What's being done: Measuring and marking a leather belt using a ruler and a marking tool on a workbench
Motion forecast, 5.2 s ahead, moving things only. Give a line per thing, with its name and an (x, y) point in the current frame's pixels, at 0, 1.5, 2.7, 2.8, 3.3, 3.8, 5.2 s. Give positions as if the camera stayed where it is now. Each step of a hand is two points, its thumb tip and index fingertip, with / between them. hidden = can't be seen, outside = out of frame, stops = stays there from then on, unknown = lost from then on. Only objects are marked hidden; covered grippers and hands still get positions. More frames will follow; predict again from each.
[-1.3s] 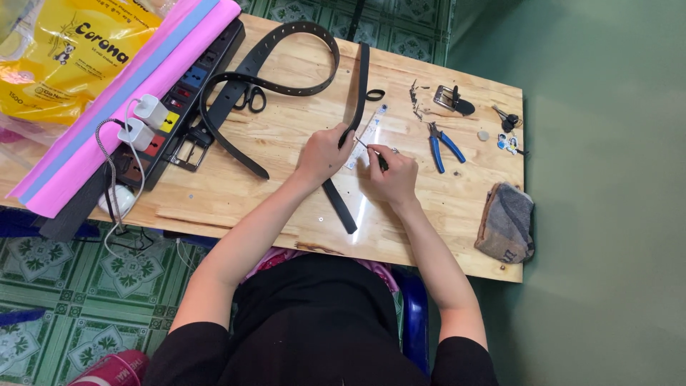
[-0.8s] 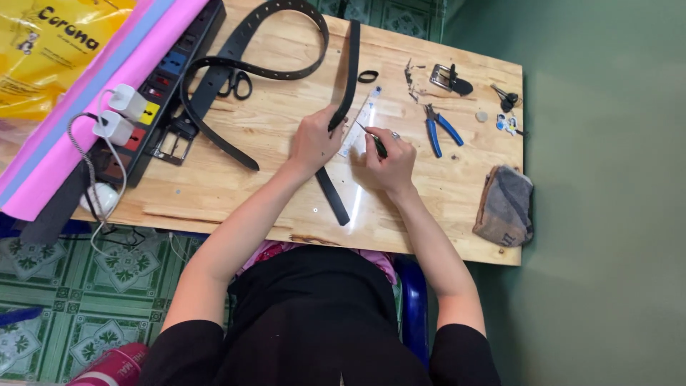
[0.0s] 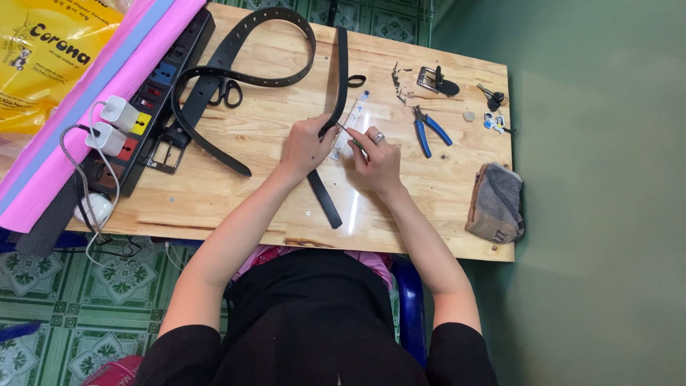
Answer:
dark-handled pointed marking tool: (353, 139) (347, 140) (347, 144) (345, 141) (340, 133) (337, 133) (338, 122)
left hand: (337, 128)/(335, 127) (338, 136)/(331, 138) (335, 143)/(328, 145) (335, 140)/(325, 144) (326, 131)/(318, 137) (324, 131)/(317, 138) (323, 125)/(324, 118)
right hand: (350, 141)/(346, 134) (356, 141)/(341, 133) (360, 146)/(342, 136) (359, 149)/(335, 129) (346, 150)/(332, 128) (352, 143)/(331, 129) (348, 123)/(339, 120)

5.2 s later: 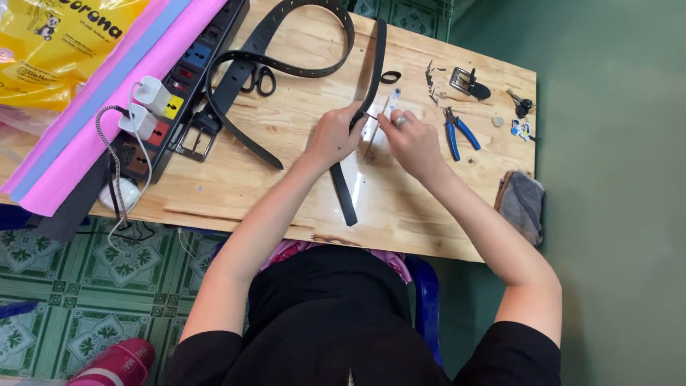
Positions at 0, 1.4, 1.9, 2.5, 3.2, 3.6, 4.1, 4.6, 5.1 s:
dark-handled pointed marking tool: (378, 120) (371, 121) (375, 121) (378, 127) (406, 141) stops
left hand: (364, 121)/(365, 114) (359, 118)/(356, 120) (359, 121)/(362, 117) (362, 127)/(365, 117) (367, 119)/(369, 116) (366, 116)/(364, 126) (369, 125)/(368, 123) (373, 125)/(370, 121) (378, 133)/(372, 119)
right hand: (389, 122)/(380, 118) (373, 121)/(365, 122) (385, 134)/(372, 119) (387, 134)/(373, 123) (400, 134)/(393, 130) (392, 142)/(387, 137) stops

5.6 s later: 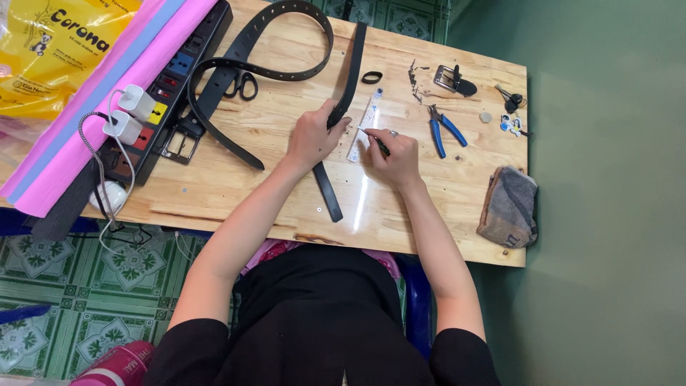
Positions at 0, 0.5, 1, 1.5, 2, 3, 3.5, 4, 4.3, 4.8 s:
left hand: (348, 123)/(340, 115) (347, 121)/(342, 110) (347, 125)/(344, 110) (351, 127)/(342, 111) (344, 116)/(339, 123) (350, 121)/(335, 131) (344, 128)/(343, 119) (348, 123)/(345, 121) (348, 126)/(346, 122) (350, 127)/(346, 127)

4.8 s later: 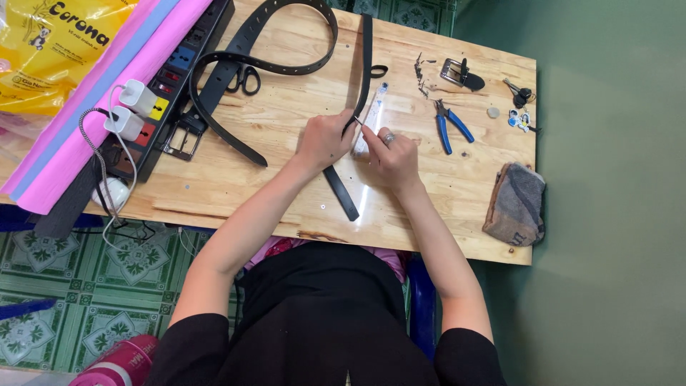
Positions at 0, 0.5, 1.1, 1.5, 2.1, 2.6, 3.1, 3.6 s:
plain black leather strap: (350, 121) (351, 119) (349, 115) (354, 118) (349, 119) (360, 112) (346, 111) (296, 122)
dark-handled pointed marking tool: (370, 133) (373, 136) (371, 134) (371, 137) (373, 137) (382, 136) (397, 133) (390, 135)
left hand: (355, 124)/(351, 124) (354, 124)/(348, 124) (352, 124)/(357, 103) (349, 126)/(358, 109) (350, 124)/(357, 108) (358, 120)/(366, 100) (349, 124)/(341, 109) (254, 231)/(241, 226)
right hand: (368, 136)/(361, 130) (364, 138)/(366, 126) (367, 133)/(365, 129) (363, 135)/(362, 134) (364, 134)/(369, 134) (372, 131)/(373, 125) (388, 126)/(389, 125) (381, 135)/(385, 130)

